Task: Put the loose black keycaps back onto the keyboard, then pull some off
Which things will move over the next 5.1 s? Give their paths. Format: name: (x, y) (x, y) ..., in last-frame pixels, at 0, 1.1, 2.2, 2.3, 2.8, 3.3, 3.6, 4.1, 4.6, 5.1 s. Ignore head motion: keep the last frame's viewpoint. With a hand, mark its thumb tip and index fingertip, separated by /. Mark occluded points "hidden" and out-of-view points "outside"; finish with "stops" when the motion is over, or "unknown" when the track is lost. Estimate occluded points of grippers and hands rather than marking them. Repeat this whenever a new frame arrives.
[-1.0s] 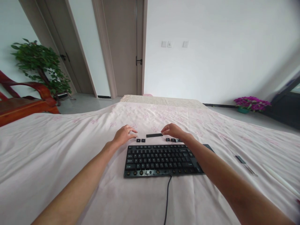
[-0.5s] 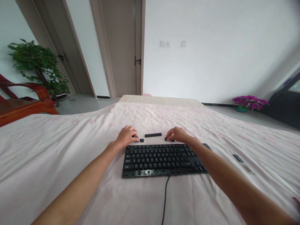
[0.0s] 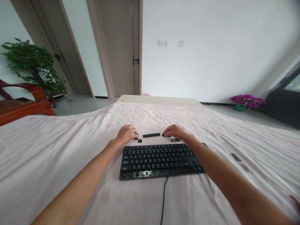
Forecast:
small black keycap: hidden hidden (130, 137) (130, 137) (130, 137) (130, 137) (130, 137) (128, 135) (129, 141) (132, 144)
left hand: (138, 136)/(138, 136) (140, 135)/(140, 135) (134, 132)/(134, 130) (128, 131)/(129, 128) (122, 142)/(122, 134) (110, 137)/(115, 133) (113, 137)/(113, 133) (118, 137)/(118, 133) (128, 144)/(129, 138) (130, 144)/(129, 143)
right hand: (166, 135)/(166, 134) (176, 136)/(175, 135) (201, 139)/(199, 137) (207, 140)/(205, 138) (204, 147)/(203, 142) unknown

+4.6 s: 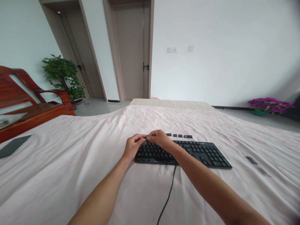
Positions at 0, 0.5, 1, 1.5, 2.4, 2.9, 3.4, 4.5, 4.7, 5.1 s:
small black keycap: (146, 137) (148, 140) (150, 141) (150, 144) (149, 148) (140, 158) (138, 158) hidden hidden hidden
left hand: (145, 139)/(146, 135) (147, 140)/(145, 139) (148, 141)/(148, 139) (148, 141)/(148, 142) (138, 140)/(140, 139) stops
right hand: (148, 139)/(147, 140) (149, 143)/(148, 139) (151, 144)/(150, 140) (152, 146)/(150, 144) (150, 149)/(148, 149) (141, 158)/(139, 156) (141, 158)/(142, 161) (141, 157)/(142, 160) (139, 159)/(139, 161) (138, 158)/(138, 160)

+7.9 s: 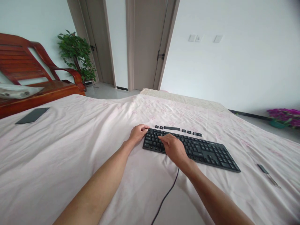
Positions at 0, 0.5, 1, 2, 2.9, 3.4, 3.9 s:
left hand: (146, 130)/(149, 128) (147, 129)/(150, 128) (148, 128)/(149, 123) (154, 129)/(153, 127) (155, 127)/(155, 127) (156, 129)/(154, 131) (156, 130)/(155, 131)
right hand: (163, 140)/(158, 138) (160, 124)/(159, 124) (155, 123)/(155, 124) (157, 130)/(154, 127) unknown

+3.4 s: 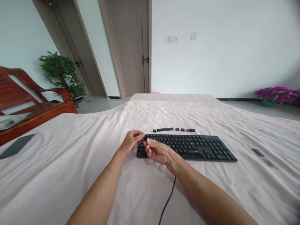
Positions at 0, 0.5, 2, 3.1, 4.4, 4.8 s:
small black keycap: (145, 138) (146, 138) (145, 154) stops
small black keycap: (154, 131) (154, 131) (154, 131) (154, 131) (148, 133) (148, 137)
left hand: (145, 135)/(145, 137) (145, 136)/(146, 137) (142, 137)/(143, 136) (141, 136)/(142, 136) (147, 134)/(147, 132) (147, 135)/(147, 135)

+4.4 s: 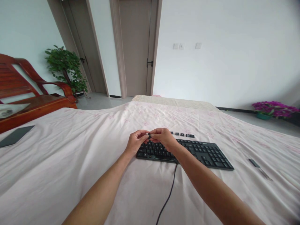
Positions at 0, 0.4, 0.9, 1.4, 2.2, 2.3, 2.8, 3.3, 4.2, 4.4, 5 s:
small black keycap: (149, 135) (150, 139) (150, 140) (152, 154) (150, 155) stops
left hand: (149, 136)/(149, 133) (149, 136)/(149, 136) (147, 134)/(148, 136) (140, 134)/(142, 135) stops
right hand: (150, 136)/(150, 135) (150, 140)/(149, 137) (152, 143)/(152, 141) (155, 155)/(152, 154) (152, 155)/(154, 159) stops

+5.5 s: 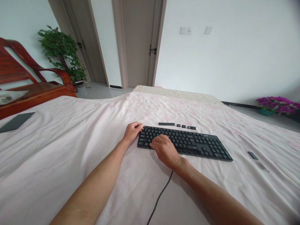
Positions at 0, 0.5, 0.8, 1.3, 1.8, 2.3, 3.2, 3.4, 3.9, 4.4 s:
long black spacebar keycap: (166, 124) (166, 124) (166, 124) (166, 124) (166, 124) (167, 122) (168, 137) (168, 137) (168, 140) (167, 142)
left hand: (144, 125)/(145, 127) (144, 125)/(145, 127) (144, 125)/(145, 127) (143, 125)/(144, 127) (144, 125)/(145, 127) (146, 124)/(146, 123) (162, 129)/(160, 131) (161, 129)/(161, 132) (160, 135)/(158, 138) (160, 135)/(159, 135)
right hand: (153, 146)/(153, 149) (153, 148)/(151, 149) (155, 149)/(152, 151) (178, 129)/(171, 127) (173, 123)/(171, 122) (172, 125)/(171, 125) (175, 140)/(172, 142) (177, 141)/(174, 141) (178, 141)/(177, 144) (176, 142)/(176, 143)

